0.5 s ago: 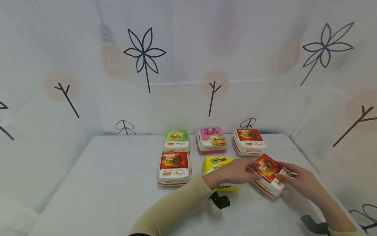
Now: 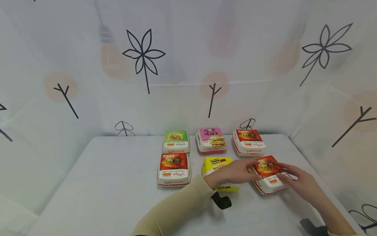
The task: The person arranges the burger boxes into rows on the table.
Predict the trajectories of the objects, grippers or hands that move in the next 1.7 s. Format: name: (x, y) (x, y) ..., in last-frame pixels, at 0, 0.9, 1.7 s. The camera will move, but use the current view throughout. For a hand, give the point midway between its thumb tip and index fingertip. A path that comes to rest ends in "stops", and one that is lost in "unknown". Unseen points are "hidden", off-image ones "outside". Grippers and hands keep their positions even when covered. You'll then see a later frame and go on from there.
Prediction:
left hand: (267, 172) (266, 169) (259, 169)

